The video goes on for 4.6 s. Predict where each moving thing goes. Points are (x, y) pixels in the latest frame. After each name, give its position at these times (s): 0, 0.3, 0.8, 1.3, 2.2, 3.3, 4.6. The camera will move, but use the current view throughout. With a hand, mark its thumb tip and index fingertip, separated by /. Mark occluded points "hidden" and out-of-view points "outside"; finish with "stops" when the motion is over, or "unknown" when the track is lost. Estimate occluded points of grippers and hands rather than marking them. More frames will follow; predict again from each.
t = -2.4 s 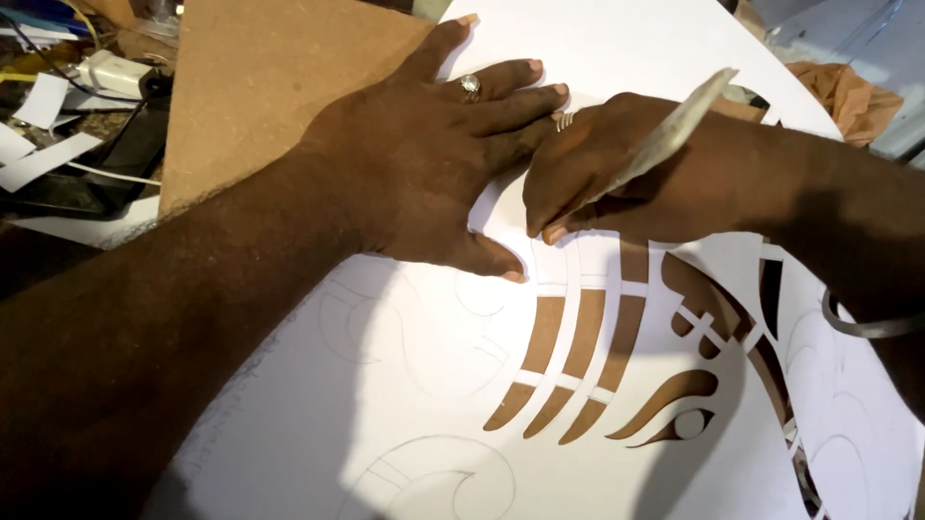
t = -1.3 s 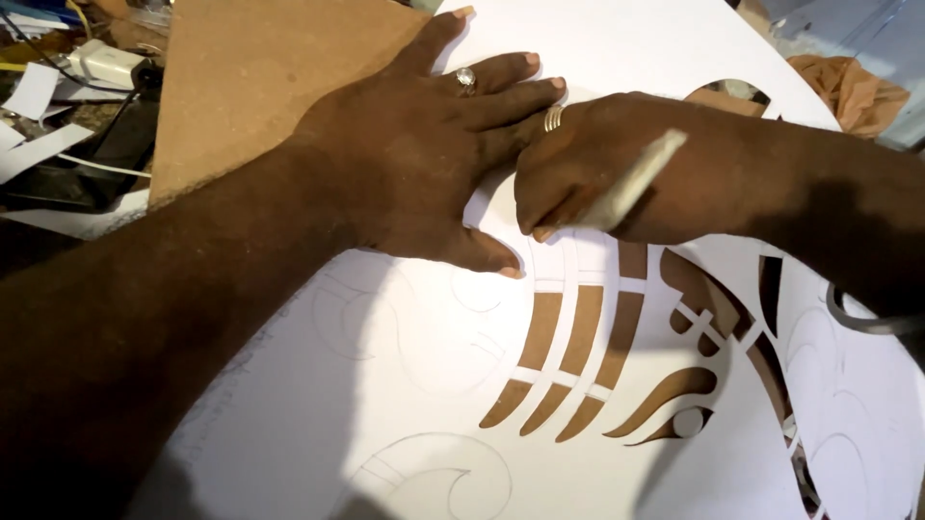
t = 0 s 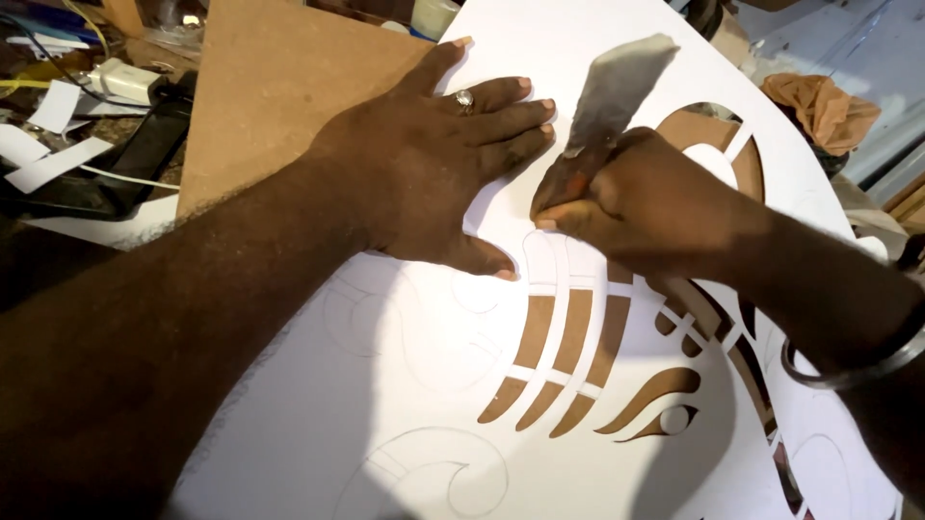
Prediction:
long flat metal cutting knife: (600, 123) (615, 122) (674, 123) (651, 133) (611, 129) (668, 161) (697, 218)
small white paper cutout: hidden hidden hidden hidden hidden (535, 269) (510, 264)
left hand: (504, 278)/(543, 123) (501, 281)/(545, 125) (500, 285)/(545, 129) (502, 289)/(546, 127) (504, 286)/(546, 130) (502, 288)/(556, 181) (520, 287)/(508, 215)
right hand: (544, 222)/(554, 210) (556, 221)/(585, 236) (554, 215)/(563, 225) (549, 228)/(549, 223) (543, 225)/(563, 231) (563, 236)/(564, 246) (563, 233)/(562, 230)

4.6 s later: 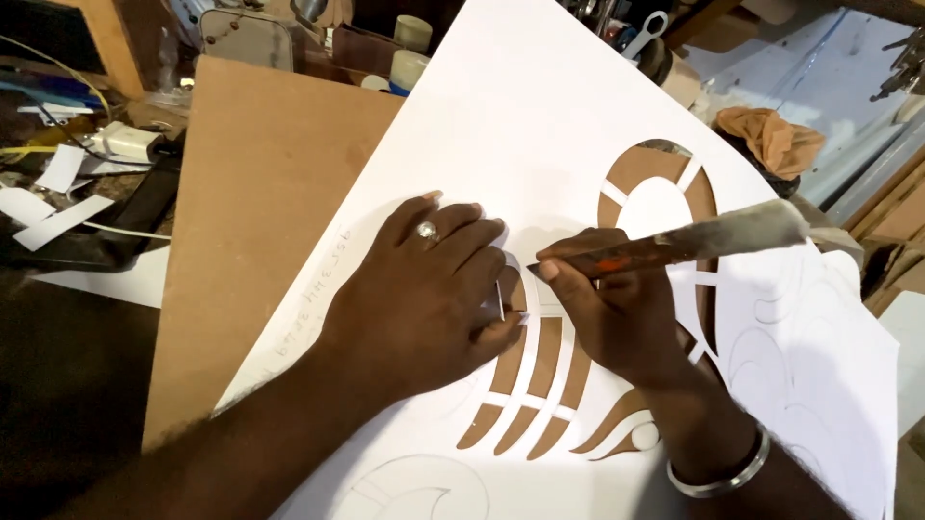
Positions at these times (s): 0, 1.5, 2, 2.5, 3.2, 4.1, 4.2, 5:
long flat metal cutting knife: (668, 246) (662, 249) (681, 276) (668, 288) (707, 307) (733, 361) (733, 359) (743, 267)
left hand: (511, 321)/(495, 254) (501, 327)/(504, 303) unknown
right hand: (548, 266)/(547, 262) (556, 253)/(553, 250) (573, 269)/(566, 263) (562, 273)/(558, 267) (576, 290)/(573, 280) (622, 314)/(615, 298) (620, 314)/(617, 301) (601, 276)/(596, 272)

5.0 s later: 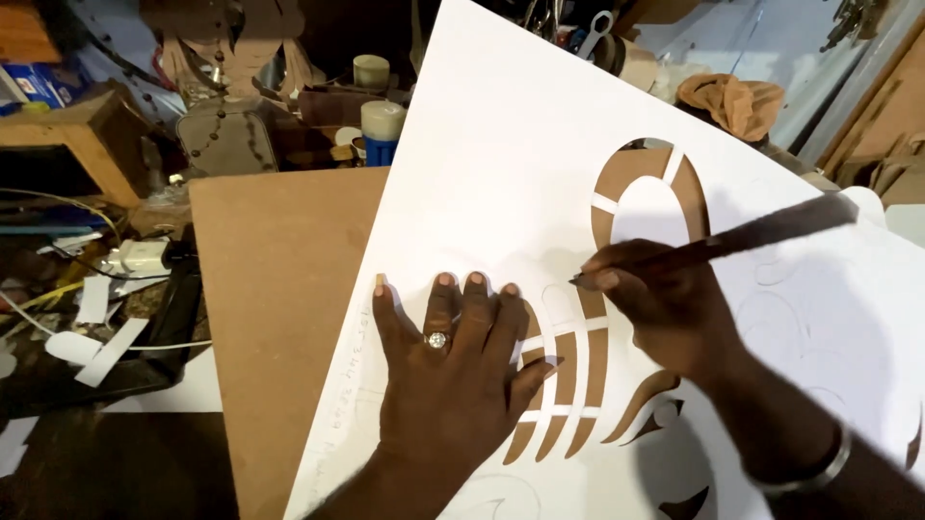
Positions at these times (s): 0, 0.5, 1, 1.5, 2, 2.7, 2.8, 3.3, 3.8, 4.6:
long flat metal cutting knife: (720, 244) (676, 285) (669, 270) (655, 274) (621, 261) (617, 234) (613, 228) (626, 212) (633, 215) (677, 269)
left hand: (547, 361)/(508, 292) (546, 364)/(514, 300) (544, 355)/(507, 294) (542, 360)/(508, 296) (539, 359)/(507, 295) (539, 365)/(505, 301) (538, 365)/(504, 301) (534, 362)/(503, 301) (532, 362)/(501, 301) (526, 357)/(503, 291)
right hand: (594, 275)/(589, 271) (578, 303)/(560, 289) (577, 301)/(560, 293) (578, 302)/(570, 291) (574, 298)/(559, 291) (564, 285)/(559, 277) (565, 282)/(560, 274) (566, 275)/(565, 274) (574, 275)/(570, 280) (576, 290)/(572, 285)

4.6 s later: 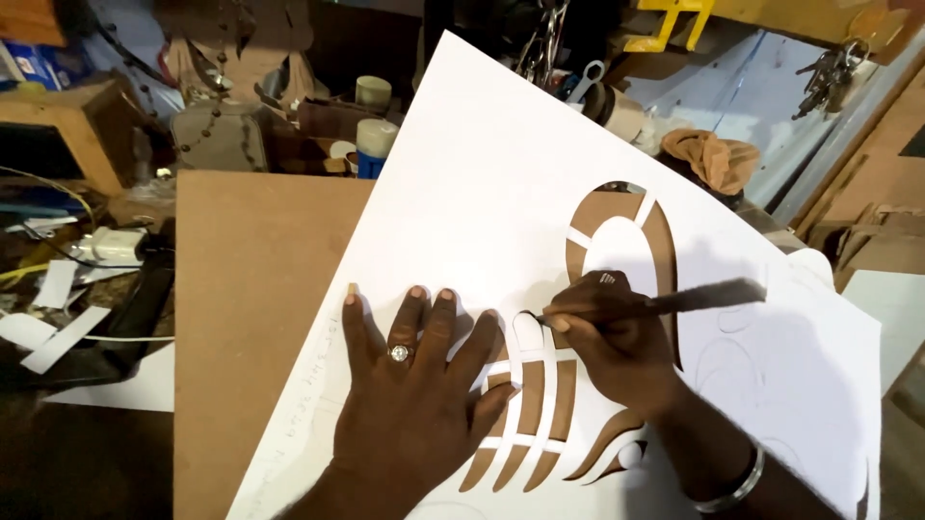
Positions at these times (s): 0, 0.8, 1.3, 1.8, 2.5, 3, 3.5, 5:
long flat metal cutting knife: (653, 305) (661, 300) (635, 294) (640, 287) (647, 281) (651, 286) (651, 297) hidden
large white paper stencil sheet: (593, 402) (593, 402) (593, 402) (593, 402) (593, 402) (593, 402) (593, 402) (688, 456)
small white paper cutout: (528, 332) hidden hidden hidden (500, 290) hidden hidden hidden
left hand: (504, 384)/(485, 317) (511, 370)/(510, 337) (509, 355)/(505, 334) (500, 342)/(504, 327) (481, 333)/(486, 320) unknown
right hand: (556, 320)/(552, 315) (558, 316)/(549, 307) (543, 302)/(532, 302) (560, 289)/(549, 286) (564, 285)/(554, 276) (565, 289)/(553, 284) (563, 301)/(555, 291) unknown

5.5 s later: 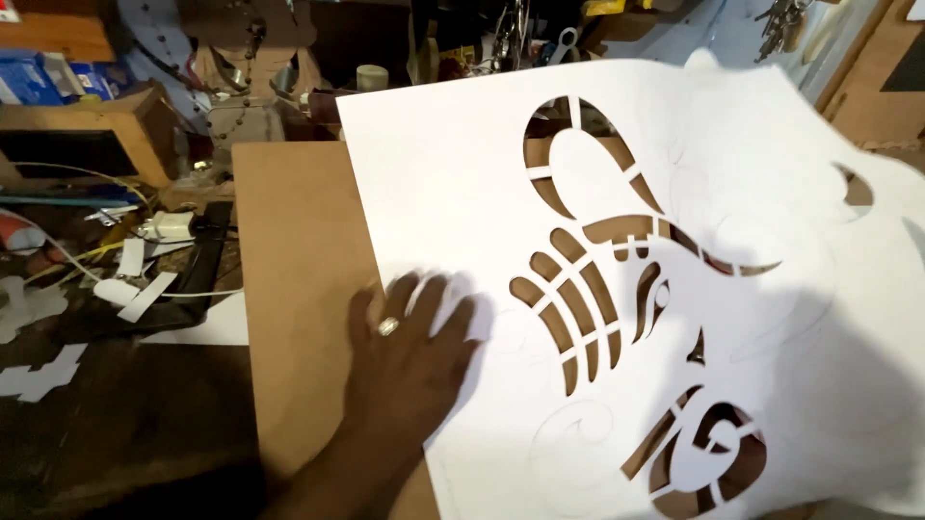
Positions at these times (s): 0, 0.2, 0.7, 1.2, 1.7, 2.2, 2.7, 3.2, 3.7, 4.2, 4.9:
long flat metal cutting knife: hidden hidden hidden (665, 245) (658, 244) (657, 240) (656, 239) (648, 240) (643, 238) (637, 236) (647, 251)
left hand: (468, 340)/(459, 299) (505, 309)/(511, 267) (527, 294)/(536, 263) (519, 294)/(526, 269) (515, 301)/(516, 276) (517, 295)/(511, 273) (502, 287)/(515, 276) stops

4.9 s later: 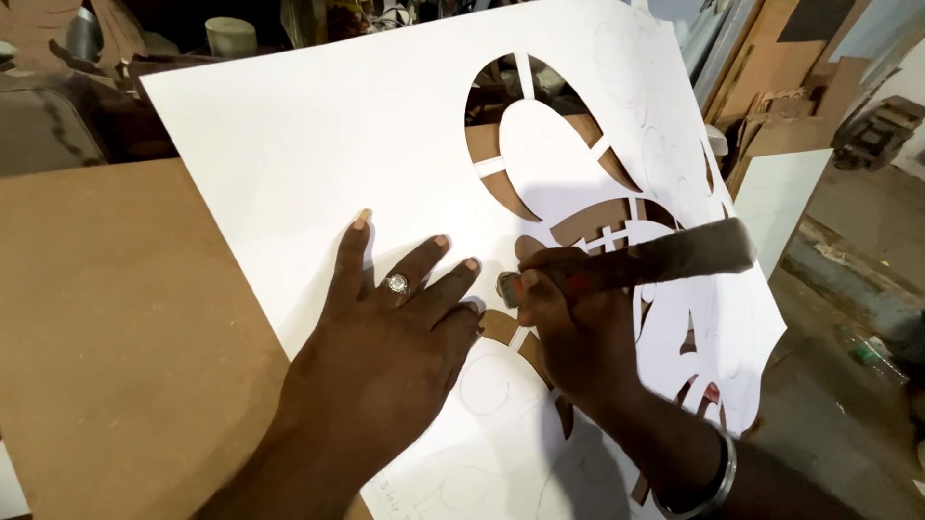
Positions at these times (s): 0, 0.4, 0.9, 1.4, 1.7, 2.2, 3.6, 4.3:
long flat metal cutting knife: (630, 266) (635, 270) (640, 273) (711, 332) (627, 415) hidden outside outside
large white paper stencil sheet: (590, 300) (590, 300) (590, 300) (590, 300) (590, 300) (619, 295) (695, 357) (710, 376)
left hand: (455, 337)/(469, 310) (457, 338)/(469, 311) (459, 337)/(472, 313) (473, 341)/(473, 317) (478, 340)/(471, 317) (456, 320)/(457, 300) (541, 375)/(521, 323) (548, 380)/(518, 328)
right hand: (534, 276)/(520, 272) (540, 277)/(521, 283) (545, 276)/(527, 267) (611, 314)/(595, 309) (577, 283)/(571, 260) (652, 366)/(611, 319) (635, 490)/(621, 436) (633, 486)/(617, 441)

